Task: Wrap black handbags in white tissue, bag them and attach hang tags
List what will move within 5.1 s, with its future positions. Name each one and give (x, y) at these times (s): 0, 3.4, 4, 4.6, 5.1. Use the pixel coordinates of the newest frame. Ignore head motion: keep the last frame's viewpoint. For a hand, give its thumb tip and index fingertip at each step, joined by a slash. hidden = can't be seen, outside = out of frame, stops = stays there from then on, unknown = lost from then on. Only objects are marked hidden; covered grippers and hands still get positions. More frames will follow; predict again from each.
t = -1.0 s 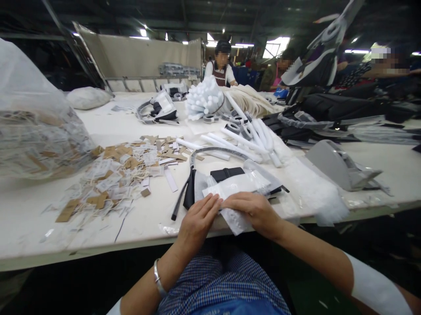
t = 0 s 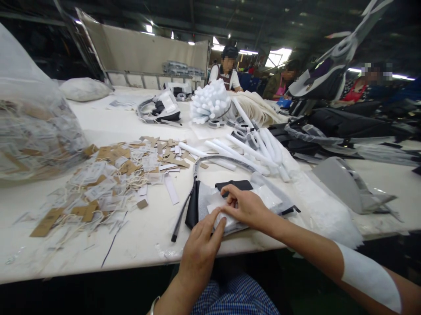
small translucent wrapping sheet: (221, 213) (226, 209) (221, 208) (220, 203) (216, 203)
piece of clear tape: hidden (390, 217) (371, 223) (225, 204) (221, 206)
left hand: (219, 234)/(225, 219) (226, 233)/(233, 215) (229, 233)/(231, 215) (228, 231)/(228, 214) (226, 230)/(227, 214)
right hand: (223, 207)/(222, 196) (391, 213)/(390, 213) (379, 229)/(365, 223) (233, 211)/(239, 208) (226, 210)/(233, 206)

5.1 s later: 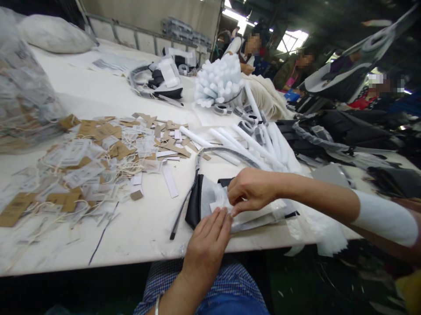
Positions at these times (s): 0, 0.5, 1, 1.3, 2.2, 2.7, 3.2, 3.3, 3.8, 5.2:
small translucent wrapping sheet: (221, 203) (222, 212) (223, 212) (222, 211) (222, 207) (224, 209) (224, 207) (224, 206) (224, 209) hidden
piece of clear tape: (227, 208) (222, 204) (221, 203) (219, 200) (218, 188) (216, 191) (218, 192) (217, 191) hidden hidden
right hand: (234, 214)/(240, 209) (224, 200)/(223, 199) (219, 201)/(222, 195) (217, 200)/(220, 188) (211, 180)/(214, 176) (217, 200)/(213, 188) (215, 189)/(214, 187) (212, 186)/(210, 183) (209, 180)/(211, 184) (267, 121)/(273, 123)

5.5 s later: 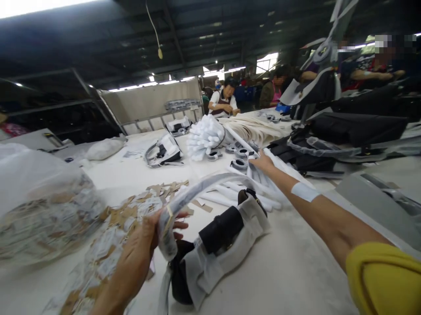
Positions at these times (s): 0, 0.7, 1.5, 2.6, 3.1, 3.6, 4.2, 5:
black handbag wrapped in white tissue: (217, 245) (222, 308) outside hidden hidden (256, 285) outside outside
coiled wrapped shoulder strap: (239, 164) (223, 218) (222, 225) hidden hidden (210, 218) (220, 224) (226, 230)
small cardboard strip: hidden hidden hidden hidden hidden (375, 187) (265, 266) (254, 282)
left hand: (153, 209)/(177, 209) (218, 259)/(215, 234) (229, 290)/(213, 274) unknown
right hand: (248, 160)/(257, 151) (219, 267)/(228, 215) (225, 264)/(230, 230) (350, 198)/(355, 194) unknown

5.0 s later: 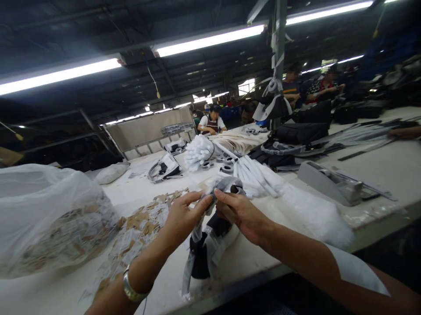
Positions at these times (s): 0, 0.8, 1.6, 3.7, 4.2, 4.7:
coiled wrapped shoulder strap: (212, 198) (216, 195) (224, 193) hidden hidden hidden
piece of clear tape: hidden hidden hidden (346, 179) (356, 179) (335, 193)
right hand: (217, 189)/(211, 197) (231, 195)/(223, 194) (223, 196)/(216, 194) (339, 177)/(345, 182) (359, 176)/(363, 181) (337, 187)/(333, 193)

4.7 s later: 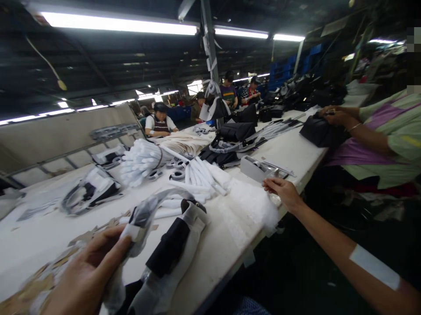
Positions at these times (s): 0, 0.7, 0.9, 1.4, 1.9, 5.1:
black handbag wrapped in white tissue: hidden (140, 293) (138, 301) (144, 293) (150, 296) (169, 256)
coiled wrapped shoulder strap: hidden (156, 212) (157, 212) (160, 222) (164, 214) (156, 224)
small cardboard strip: hidden (154, 224) (155, 226) (153, 224) (153, 230) (140, 227)
piece of clear tape: (264, 184) (135, 241) (136, 243) (154, 230) (143, 239) hidden
right hand: (264, 179)/(263, 183) (132, 245)/(144, 252) (132, 246)/(148, 255) (155, 229)/(166, 244) (141, 238)/(157, 207) (186, 255)/(177, 242)

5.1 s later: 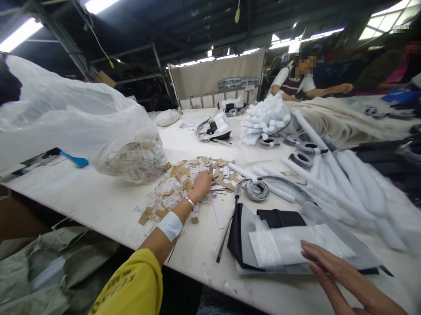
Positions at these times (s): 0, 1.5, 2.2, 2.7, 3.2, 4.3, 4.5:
black handbag wrapped in white tissue: (293, 242) (293, 242) (293, 242) (274, 249) (270, 250) (272, 254) (272, 254)
small translucent wrapping sheet: (266, 249) (266, 249) (266, 249) (269, 256) (267, 258) (269, 263) (269, 263)
hang tag with string: hidden (331, 213) (281, 202) (255, 197) (252, 199) (233, 197) (230, 196)
left hand: (217, 178)/(215, 175) (279, 201)/(297, 180) (239, 189)/(238, 188) (243, 195)/(245, 197) (243, 198)/(242, 202) (226, 197)/(228, 196) (222, 195)/(226, 195)
right hand: (314, 276)/(307, 250) (324, 223)/(311, 190) (276, 207)/(267, 192) (257, 204)/(249, 195) (254, 204)/(247, 196) (232, 196)/(230, 182) (230, 193)/(225, 180)

